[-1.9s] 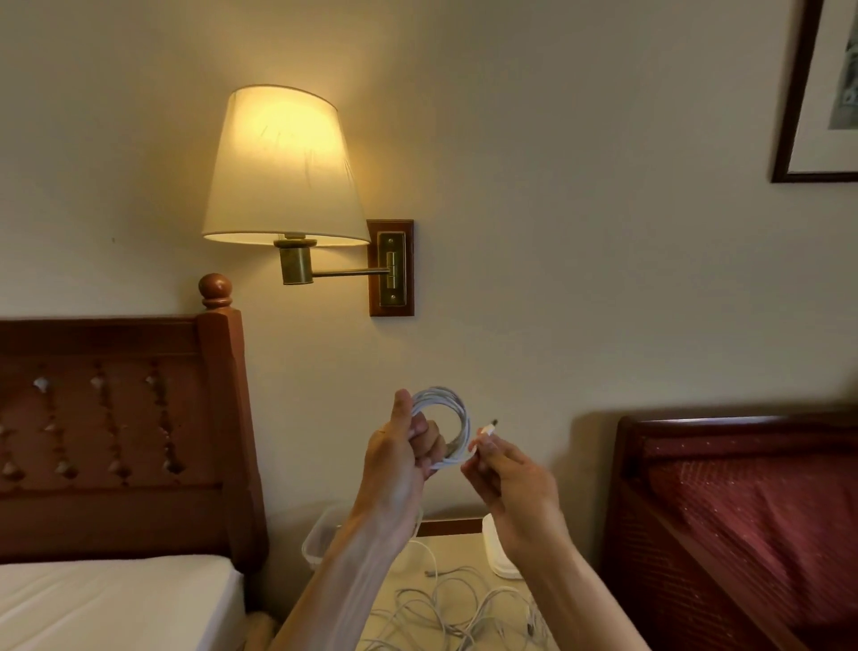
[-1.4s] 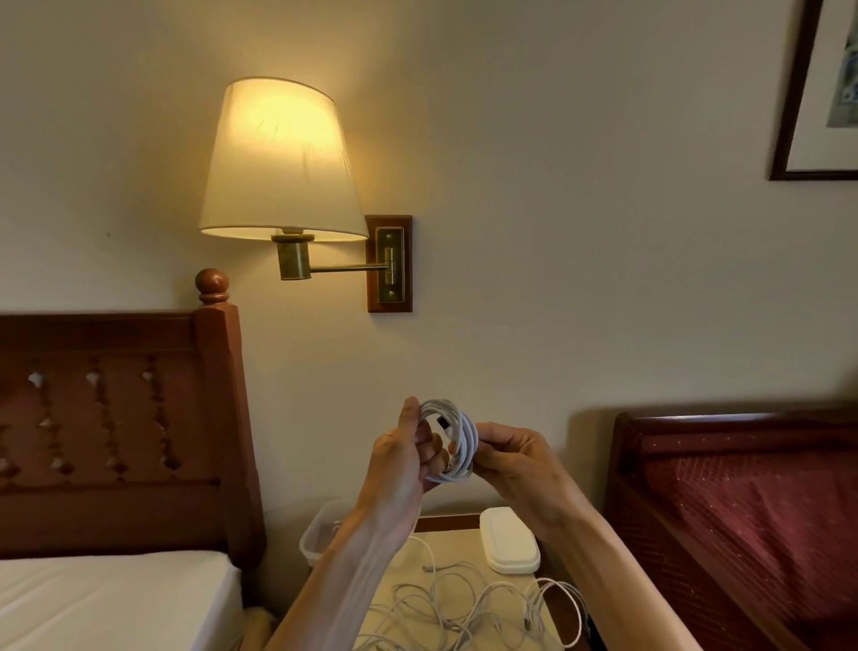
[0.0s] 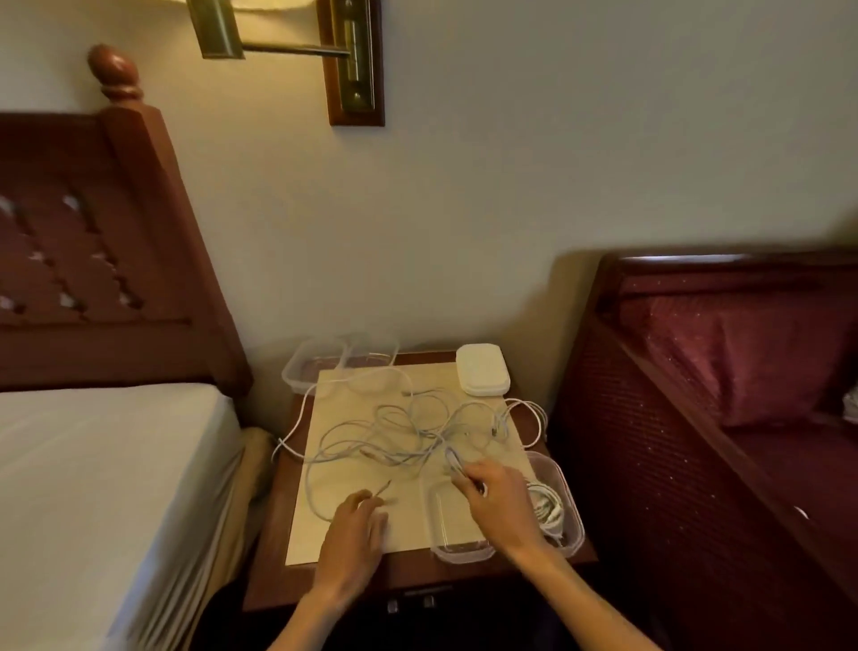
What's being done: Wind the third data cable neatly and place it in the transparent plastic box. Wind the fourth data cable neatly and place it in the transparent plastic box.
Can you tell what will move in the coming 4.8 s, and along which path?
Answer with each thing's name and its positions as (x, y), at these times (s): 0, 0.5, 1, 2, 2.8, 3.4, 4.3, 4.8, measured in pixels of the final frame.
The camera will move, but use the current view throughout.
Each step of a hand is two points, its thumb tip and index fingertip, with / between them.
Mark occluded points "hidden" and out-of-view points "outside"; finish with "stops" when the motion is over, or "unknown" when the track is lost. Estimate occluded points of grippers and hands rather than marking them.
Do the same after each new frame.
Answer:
white data cable: (463, 472) (465, 479) (450, 499) (453, 483) stops
light grey USB cable: hidden hidden hidden (430, 419) (410, 417) (422, 305) (399, 276) (398, 219)
tangle of grey and white cables: (402, 436) (402, 436) (402, 436) (407, 377) (396, 398) (395, 409) stops
left hand: (385, 514)/(388, 508) (389, 545)/(390, 511) (390, 545)/(391, 508) (388, 429)/(395, 427) (405, 402)/(405, 403) (379, 376)/(376, 343) (349, 284)/(343, 241) (314, 139)/(329, 140)
right hand: (452, 472)/(459, 493) (461, 502)/(460, 493) (451, 518)/(461, 515) (471, 395)/(471, 387) (433, 428)/(426, 398) (442, 291)/(450, 323) (433, 274)/(429, 297) (455, 317)/(449, 339)

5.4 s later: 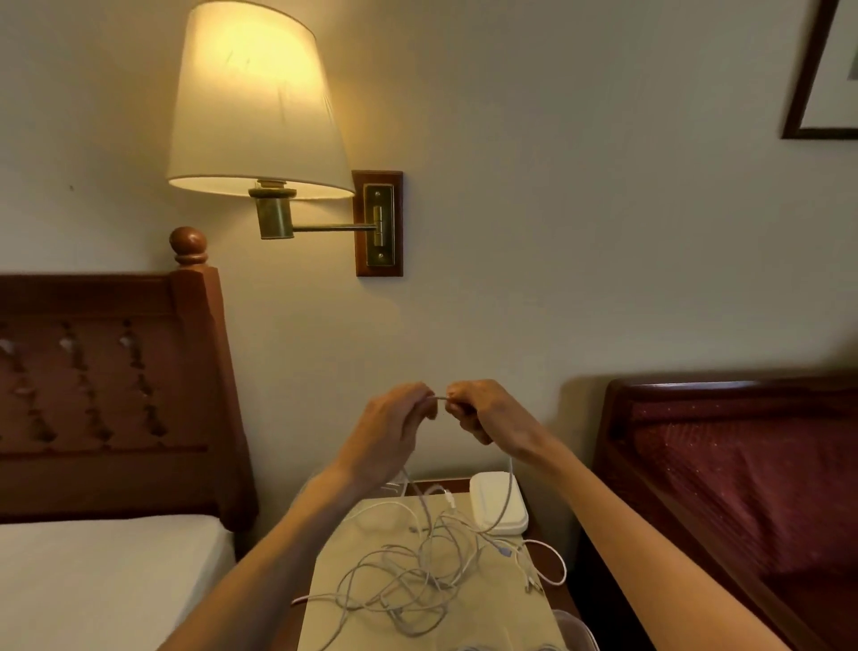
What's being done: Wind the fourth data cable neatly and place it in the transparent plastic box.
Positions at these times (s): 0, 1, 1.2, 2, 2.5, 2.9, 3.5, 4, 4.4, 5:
light grey USB cable: (442, 400) (406, 371) (399, 408) (388, 373) (362, 381) (335, 337) (334, 320) (366, 341) (340, 371) (358, 290)
left hand: (427, 402)/(436, 411) (408, 416)/(384, 397) (362, 429)/(321, 374) (364, 338)/(355, 349) (310, 333)/(311, 294) (216, 263)/(238, 278) (254, 259)/(273, 277) (354, 328)/(354, 345) (253, 322)/(270, 271) (319, 281)/(335, 301)
right hand: (451, 381)/(462, 414) (453, 371)/(435, 366) (454, 382)/(437, 385) (393, 350)/(386, 389) (422, 358)/(418, 395) (447, 394)/(455, 431) (405, 386)/(406, 419) (381, 338)/(372, 369) (400, 337)/(388, 361) (403, 311)/(400, 349)

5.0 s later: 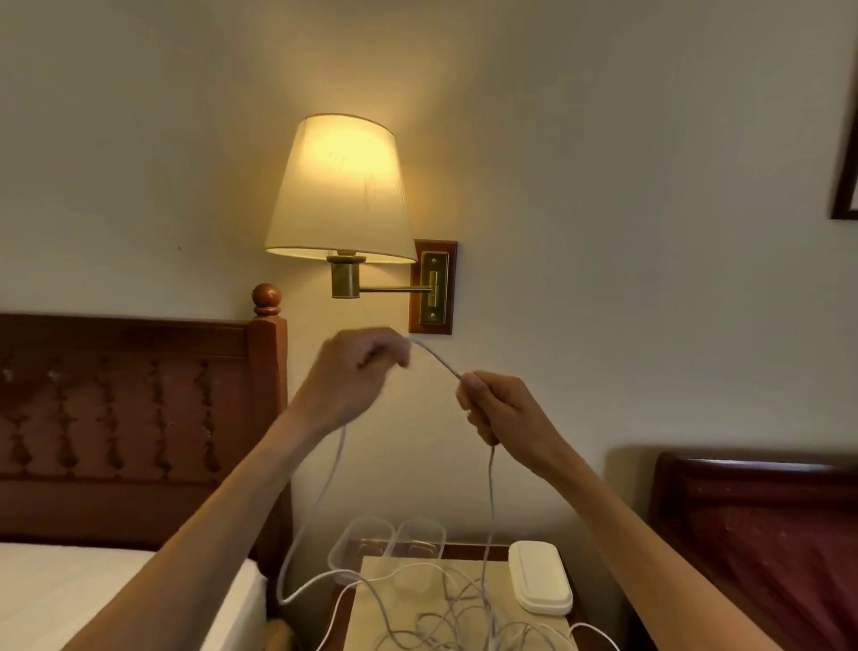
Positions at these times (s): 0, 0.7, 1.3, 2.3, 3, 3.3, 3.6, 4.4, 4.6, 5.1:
light grey USB cable: (429, 354) (468, 392) (485, 452) (499, 420) (505, 436) (494, 437) (540, 383) (493, 441) (512, 421) (527, 451)
left hand: (397, 345)/(410, 364) (450, 386)/(444, 406) (460, 528)/(442, 549) (453, 412)/(450, 445) (494, 410)/(483, 429) (479, 385)/(473, 408) (432, 470)/(435, 501) (477, 387)/(468, 420) (457, 407)/(452, 443) (521, 476)/(489, 514)
right hand: (467, 375)/(463, 410) (503, 399)/(501, 434) (548, 369)/(530, 378) (525, 383)/(529, 395) (500, 401)/(486, 443) (507, 392)/(505, 424) (569, 344)/(577, 354) (507, 400)/(498, 431) (538, 377)/(540, 394) (518, 404)/(504, 445)

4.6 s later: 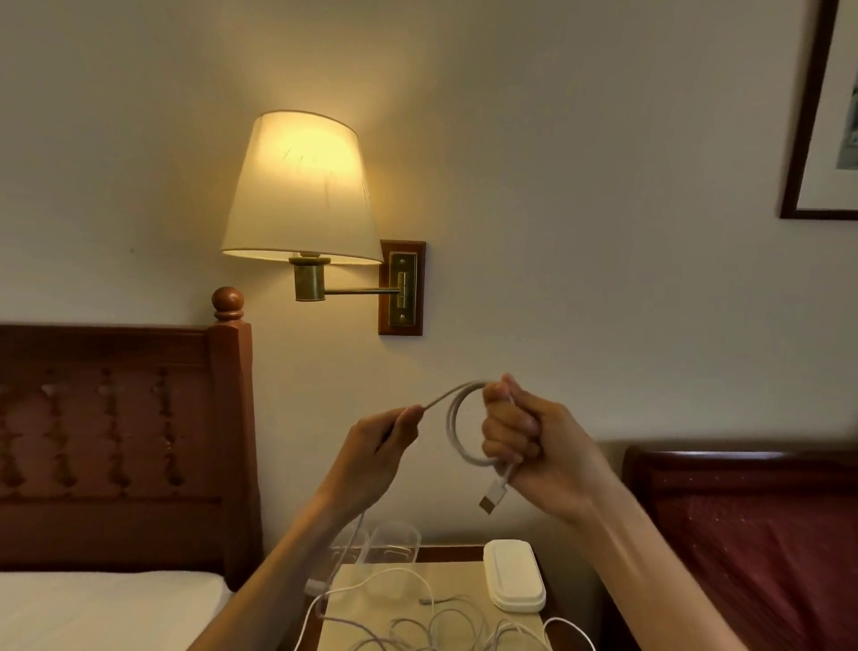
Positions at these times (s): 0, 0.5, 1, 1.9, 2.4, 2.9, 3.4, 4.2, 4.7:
light grey USB cable: (473, 424) (488, 454) (463, 447) (509, 587) outside outside outside outside outside
left hand: (420, 411)/(415, 449) (479, 482)/(448, 522) (432, 413)/(428, 444) (501, 622)/(480, 607) outside outside outside outside outside
right hand: (498, 379)/(499, 397) (480, 406)/(466, 448) (488, 401)/(478, 426) (490, 513)/(480, 568) outside outside outside outside (517, 638)/outside

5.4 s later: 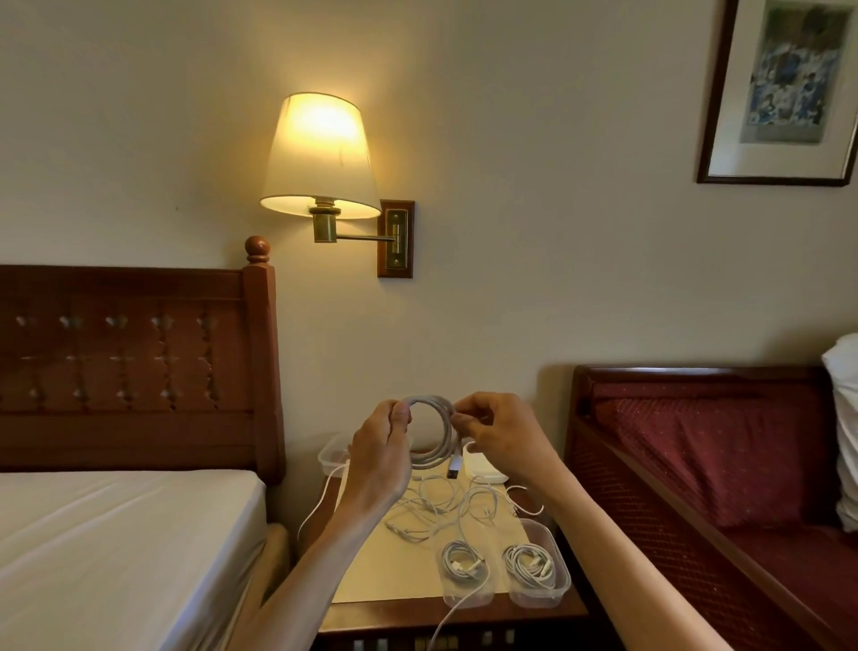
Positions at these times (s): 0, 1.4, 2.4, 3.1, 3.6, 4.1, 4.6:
light grey USB cable: (428, 431) (429, 423) (440, 454) (430, 449) (454, 476) (460, 523) (458, 554)
left hand: (401, 399)/(416, 418) (401, 397)/(417, 425) (415, 428)/(426, 437) (420, 427)/(414, 451) (429, 456)/(392, 487) (426, 525)/(431, 545) (400, 582)/(397, 569)
right hand: (455, 413)/(447, 415) (446, 421)/(455, 416) (461, 492)/(437, 444) (452, 424)/(430, 436) (469, 449)/(470, 479) (473, 501)/(462, 513) (456, 597)/(458, 582)

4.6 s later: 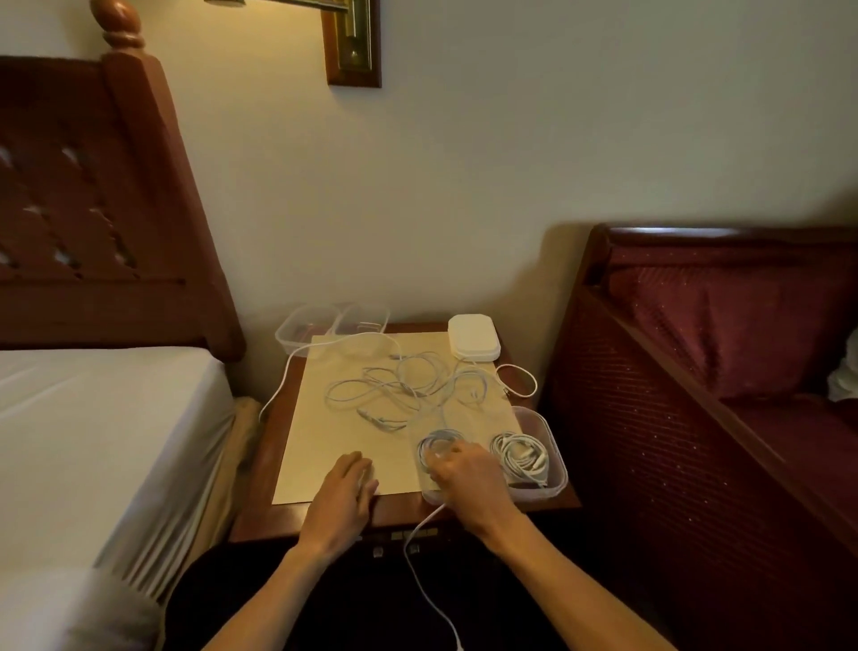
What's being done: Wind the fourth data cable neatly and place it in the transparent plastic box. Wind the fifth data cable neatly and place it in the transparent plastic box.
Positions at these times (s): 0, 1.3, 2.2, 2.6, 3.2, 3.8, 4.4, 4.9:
thin white data cable: (413, 533) (451, 406) (438, 292) (442, 297) (431, 266) (421, 309) (405, 382) (405, 382)
transparent plastic box: (361, 328) (361, 328) (361, 328) (361, 328) (361, 328) (361, 328) (360, 323) (379, 270)
left hand: (373, 480)/(370, 463) (410, 492)/(412, 497) (399, 273)/(410, 272) (295, 296)/(298, 287) (313, 332)/(323, 348) (354, 291)/(362, 295) (360, 395)/(359, 392) (359, 398)/(358, 390)
right hand: (437, 500)/(439, 485) (453, 335)/(445, 328) (441, 285)/(438, 292) (500, 279)/(498, 303) (514, 219)/(495, 244) (468, 301)/(458, 316) (380, 313)/(379, 320) (399, 277)/(402, 267)

